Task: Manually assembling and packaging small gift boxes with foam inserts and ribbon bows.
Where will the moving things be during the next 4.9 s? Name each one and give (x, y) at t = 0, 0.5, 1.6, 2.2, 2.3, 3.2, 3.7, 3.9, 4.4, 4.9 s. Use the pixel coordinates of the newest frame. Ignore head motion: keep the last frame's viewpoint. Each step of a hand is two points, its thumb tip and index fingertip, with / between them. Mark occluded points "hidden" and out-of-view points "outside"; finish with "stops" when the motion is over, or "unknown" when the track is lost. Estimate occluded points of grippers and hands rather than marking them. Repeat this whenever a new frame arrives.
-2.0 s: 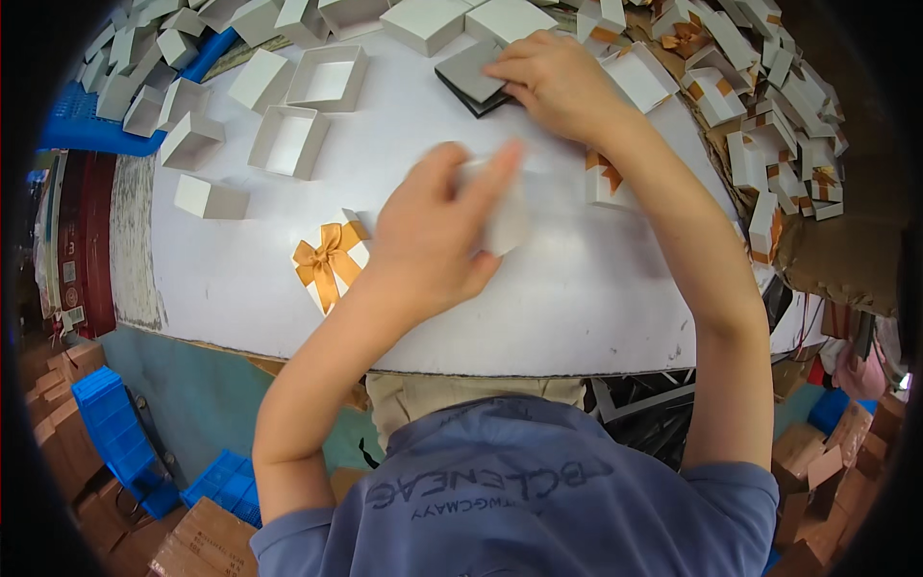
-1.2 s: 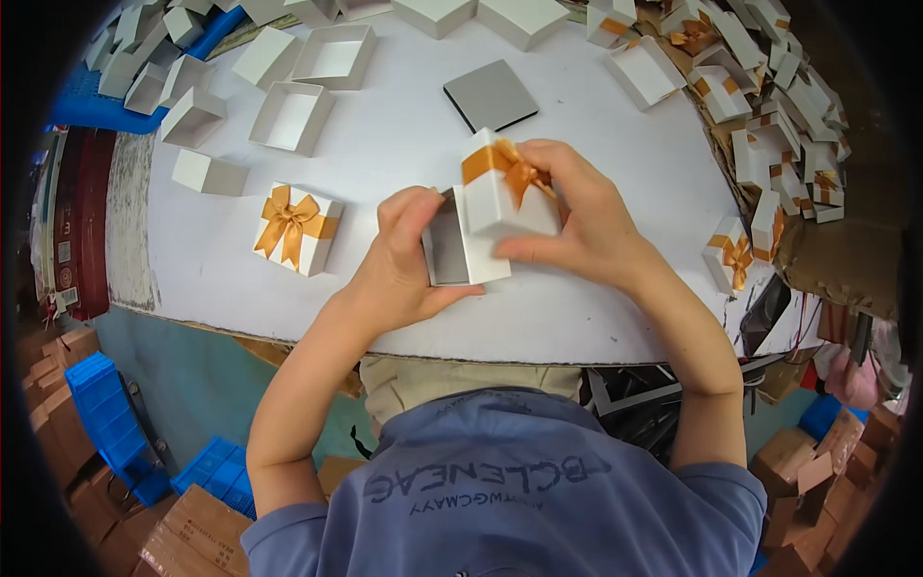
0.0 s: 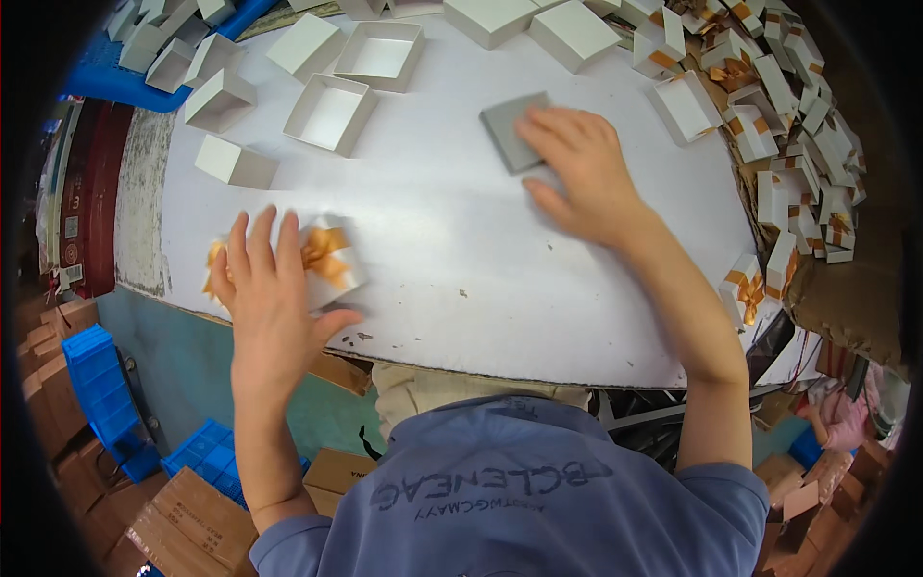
white gift box with gold bow: (226, 271) (169, 322) hidden hidden hidden hidden hidden hidden hidden hidden
white lid with gold bow: (326, 263) (253, 287) (253, 287) hidden hidden hidden hidden hidden hidden hidden
white box base: (330, 114) (474, 250) hidden hidden hidden hidden hidden hidden hidden hidden
grey foam insert: (515, 133) (499, 217) hidden hidden hidden hidden hidden hidden hidden hidden
white lid with gold bow: (687, 107) (687, 107) (485, 239) (204, 329) (176, 312) hidden hidden hidden hidden hidden
white box base: (235, 162) (235, 162) (235, 162) (235, 162) (235, 162) (397, 186) (510, 254) (482, 252) hidden hidden
grey foam insert: hidden hidden hidden hidden hidden (491, 63) (506, 242) (479, 248) hidden hidden
white lid with gold bow: (658, 42) (658, 42) (658, 42) (658, 42) (658, 42) (658, 42) (658, 42) (659, 47) (530, 245) (391, 209)
left hand: (352, 291)/(304, 214) (494, 273)/(484, 172) (482, 282)/(486, 185) (273, 379)/(197, 341) (264, 331)/(186, 280) (413, 240)/(380, 141) (509, 310)/(529, 241) (476, 303)/(504, 262) (511, 286)/(521, 190) (390, 219)/(372, 118)
right hand: (534, 175)/(525, 128) (517, 276)/(498, 258) (492, 223)/(482, 176) outside outside (551, 93)/(504, 46) (556, 266)/(544, 257) (679, 79)/(672, 69) (532, 213)/(523, 194) (537, 88)/(526, 54)

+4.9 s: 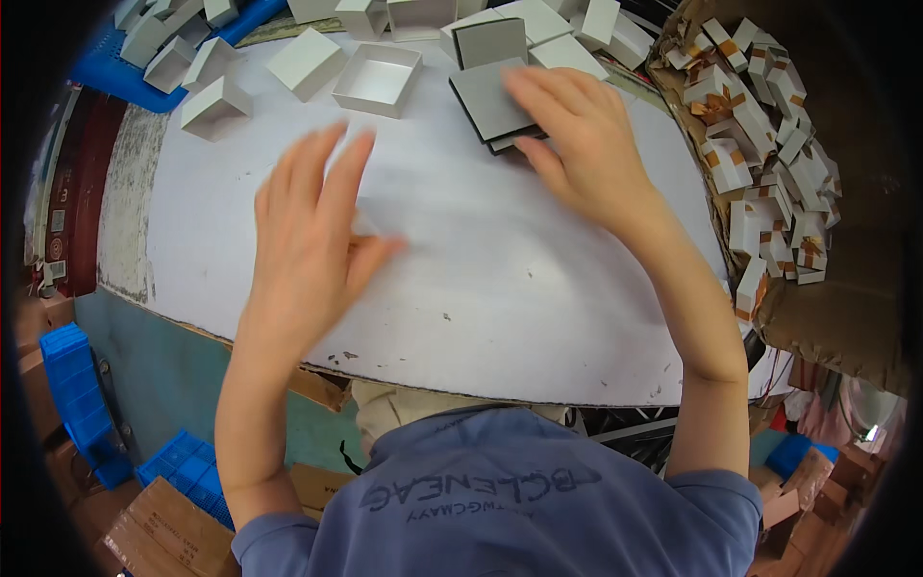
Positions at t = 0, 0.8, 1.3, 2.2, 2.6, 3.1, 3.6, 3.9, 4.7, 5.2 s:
white lid with gold bow: (395, 233) (207, 184) stops
white box base: (378, 79) (456, 299) (487, 315) hidden hidden hidden hidden hidden hidden hidden
grey foam insert: (490, 98) (455, 298) hidden hidden hidden hidden hidden hidden hidden hidden
white lid with gold bow: (710, 310) (703, 308) (526, 305) (248, 290) stops
white box base: (306, 63) (306, 63) (306, 63) (306, 66) (448, 240) (474, 271) hidden hidden hidden hidden
grey foam insert: hidden (513, 133) (513, 133) (531, 81) (487, 221) (483, 269) hidden hidden hidden hidden
white lid with gold bow: hidden (725, 164) (725, 164) (725, 164) (725, 164) (722, 171) (532, 257) (451, 211) (273, 194) (273, 194)
white box base: (215, 108) (215, 108) (215, 108) (215, 108) (215, 108) (215, 108) (215, 108) (215, 108) (475, 236) (484, 234)
grey foam insert: hidden hidden hidden hidden (540, 100) (540, 100) (540, 100) (540, 100) (501, 229) (470, 236)
left hand: (380, 242)/(371, 144) (434, 343)/(472, 305) (510, 345)/(515, 272) (315, 85)/(296, 27) (471, 272)/(439, 171) (456, 318)/(484, 292) (497, 302)/(531, 210) (428, 257)/(441, 173) (489, 277)/(478, 178) (457, 284)/(501, 245)
right hand: (528, 123)/(520, 90) (676, 312)/(704, 275) (515, 342)/(521, 274) (539, 117)/(521, 77) (509, 258)/(486, 241) (707, 189)/(726, 181) (533, 248)/(535, 225) (539, 183)/(542, 138) (534, 277)/(525, 258) (732, 128)/(762, 112)

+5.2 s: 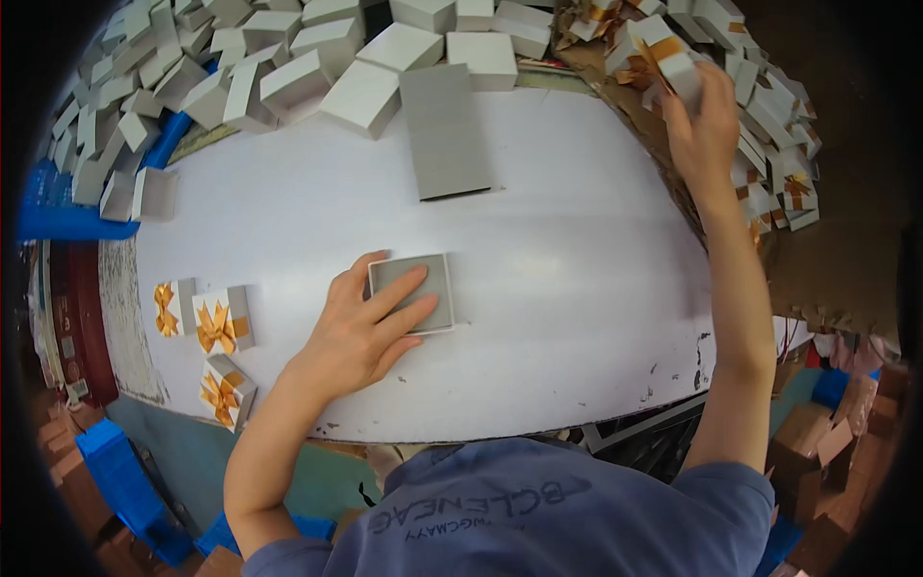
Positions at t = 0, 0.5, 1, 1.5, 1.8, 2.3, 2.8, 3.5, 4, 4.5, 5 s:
white lid with gold bow: (668, 61) (482, 301) (290, 323) stops
white box base: (359, 97) (359, 97) (359, 97) (304, 118) (300, 139) (356, 161) (423, 288) hidden hidden hidden hidden
grey foam insert: (451, 160) (451, 160) (442, 153) (457, 192) (467, 240) (522, 123) (428, 284) hidden hidden hidden hidden
white lid with gold bow: hidden hidden hidden hidden hidden (622, 55) (622, 55) (490, 321) (499, 309) (343, 302) (310, 300)
white box base: (294, 87) (294, 87) (294, 87) (294, 87) (294, 87) (294, 87) (294, 87) (294, 87) (294, 87) (294, 87) (450, 276)
grey foam insert: hidden hidden hidden (463, 223) (461, 270) (507, 186) (507, 186) (507, 186) (507, 186) (509, 181) (510, 250)
grey foam insert: (436, 94) (436, 94) (436, 94) (427, 126) (434, 116) (431, 127) stops
left hand: (409, 341)/(433, 299) (475, 332)/(493, 243) (348, 260)/(360, 160) (303, 184)/(355, 134) (382, 161)/(430, 122) (358, 196)/(345, 91) (434, 339)/(448, 287) (469, 350)/(460, 240) (471, 346)/(488, 238) (352, 328)/(324, 254) (447, 302)/(436, 224)
right hand: (661, 85)/(690, 55) (488, 283)/(478, 234) (466, 189)/(446, 143) (494, 214)/(470, 187) (499, 260)/(473, 237) (552, 158)/(545, 131) (584, 120)/(602, 59) (512, 364)/(476, 340) (529, 348)/(492, 329) (517, 223)/(519, 176) (544, 303)/(530, 285)

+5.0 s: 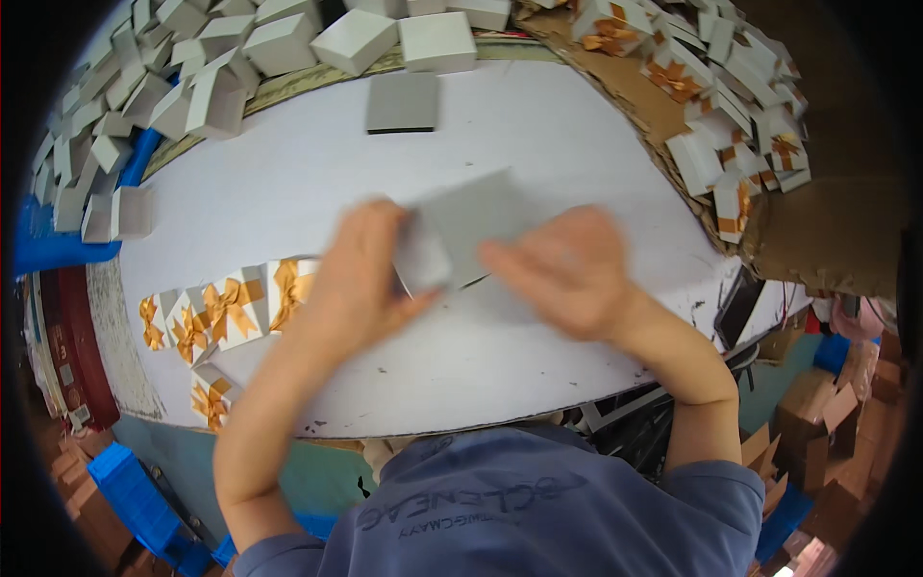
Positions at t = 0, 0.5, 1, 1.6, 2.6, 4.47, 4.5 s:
white box base: (420, 260) (473, 295) (456, 317) hidden hidden hidden hidden
grey foam insert: (473, 225) (476, 293) (457, 315) hidden hidden hidden hidden
white lid with gold bow: (694, 162) (694, 162) (484, 233) (392, 264) (255, 308) hidden hidden
white box base: (216, 102) (216, 102) (216, 102) (216, 102) (382, 280) hidden hidden
grey foam insert: (402, 102) (402, 102) (402, 102) (402, 102) (378, 279) hidden hidden
white lid with gold bow: (733, 206) (733, 206) (654, 211) (593, 197) (593, 197) (142, 357) (146, 345)
left hand: (426, 288)/(406, 207) (461, 336)/(501, 280) (455, 345)/(413, 252) (387, 313)/(362, 229) (401, 331)/(416, 274) (146, 307)/(119, 297) (147, 313)/(123, 303)
right hand: (524, 281)/(507, 263) (533, 321)/(522, 311) (523, 210)/(507, 189) (450, 229)/(446, 191) (557, 274)/(536, 195) (434, 274)/(397, 229) (432, 263)/(393, 218)

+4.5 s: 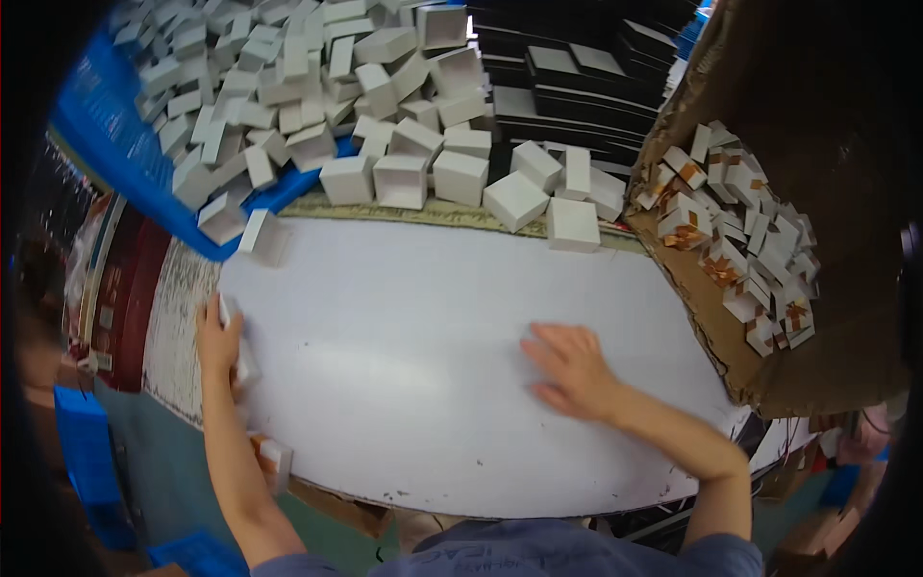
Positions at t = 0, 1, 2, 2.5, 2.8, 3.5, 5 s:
white box base: (573, 225) (579, 241) (523, 324) (492, 367) (483, 384) (478, 390) hidden
grey foam insert: hidden hidden (568, 210) (520, 350) (495, 380) (491, 386) hidden
white box base: (515, 201) (512, 188) (397, 286) stops
white lid with gold bow: hidden hidden hidden hidden hidden (599, 287) (456, 319)
stack of grey foam inserts: hidden (575, 89) (572, 231) (480, 253) stops
left hand: (236, 318)/(214, 293) (613, 222)/(618, 180) (486, 275)/(532, 239) (509, 387)/(493, 305) (492, 423)/(513, 392) (495, 425)/(496, 387) (407, 462)/(400, 398)
right hand: (539, 387)/(527, 347) (582, 84)/(598, 51) (585, 233)/(580, 216) (539, 389)/(527, 372) (719, 280)/(739, 257) (720, 244)/(724, 241) (466, 428)/(438, 388)

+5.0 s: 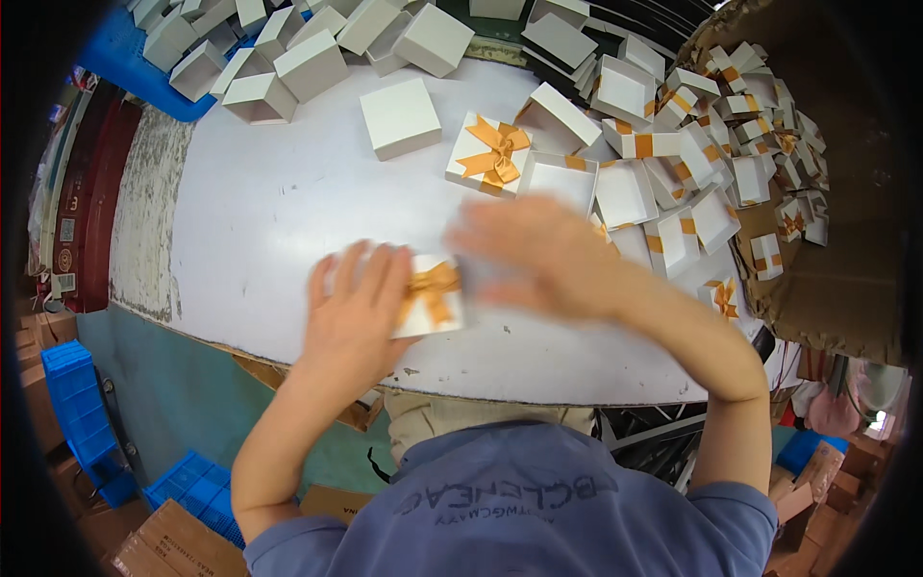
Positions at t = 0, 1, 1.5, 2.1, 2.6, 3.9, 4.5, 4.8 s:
white lid with gold bow: (428, 296) (306, 300) (306, 300) hidden hidden hidden hidden hidden
white box base: (399, 117) (442, 265) hidden hidden hidden hidden hidden hidden
grey foam insert: (558, 40) (442, 256) hidden hidden hidden hidden hidden hidden
white lid with gold bow: (487, 153) (487, 153) (442, 245) (273, 276) (198, 285) stops
white box base: (260, 98) (260, 98) (260, 98) (260, 98) (364, 188) hidden hidden hidden
grey foam insert: hidden (560, 51) (560, 51) (560, 51) (551, 22) hidden hidden hidden
white lid with gold bow: (558, 120) (558, 120) (558, 120) (558, 120) (558, 120) (403, 249) (277, 291) (277, 291)
white box base: (310, 65) (310, 65) (310, 65) (310, 65) (342, 82) (367, 103) (461, 206) (432, 224)
grey foam insert: hidden hidden hidden hidden (543, 57) (543, 57) (474, 192) (429, 223)
white lid with gold bow: (560, 183) (560, 183) (560, 183) (560, 183) (560, 183) (560, 183) (560, 183) (610, 187)
left hand: (412, 339)/(411, 251) (451, 311)/(432, 218) (448, 293)/(407, 201) (279, 301)/(247, 244) (351, 234)/(349, 169) (391, 297)/(395, 203) (475, 236)/(466, 146) (419, 262)/(446, 212)
right hand: (489, 292)/(460, 238) (484, 270)/(472, 254) (479, 286)/(431, 236) (561, 240)/(550, 178) (569, 49)/(570, 40) (469, 182)/(474, 139) (498, 240)/(484, 225) (625, 205)/(631, 181)

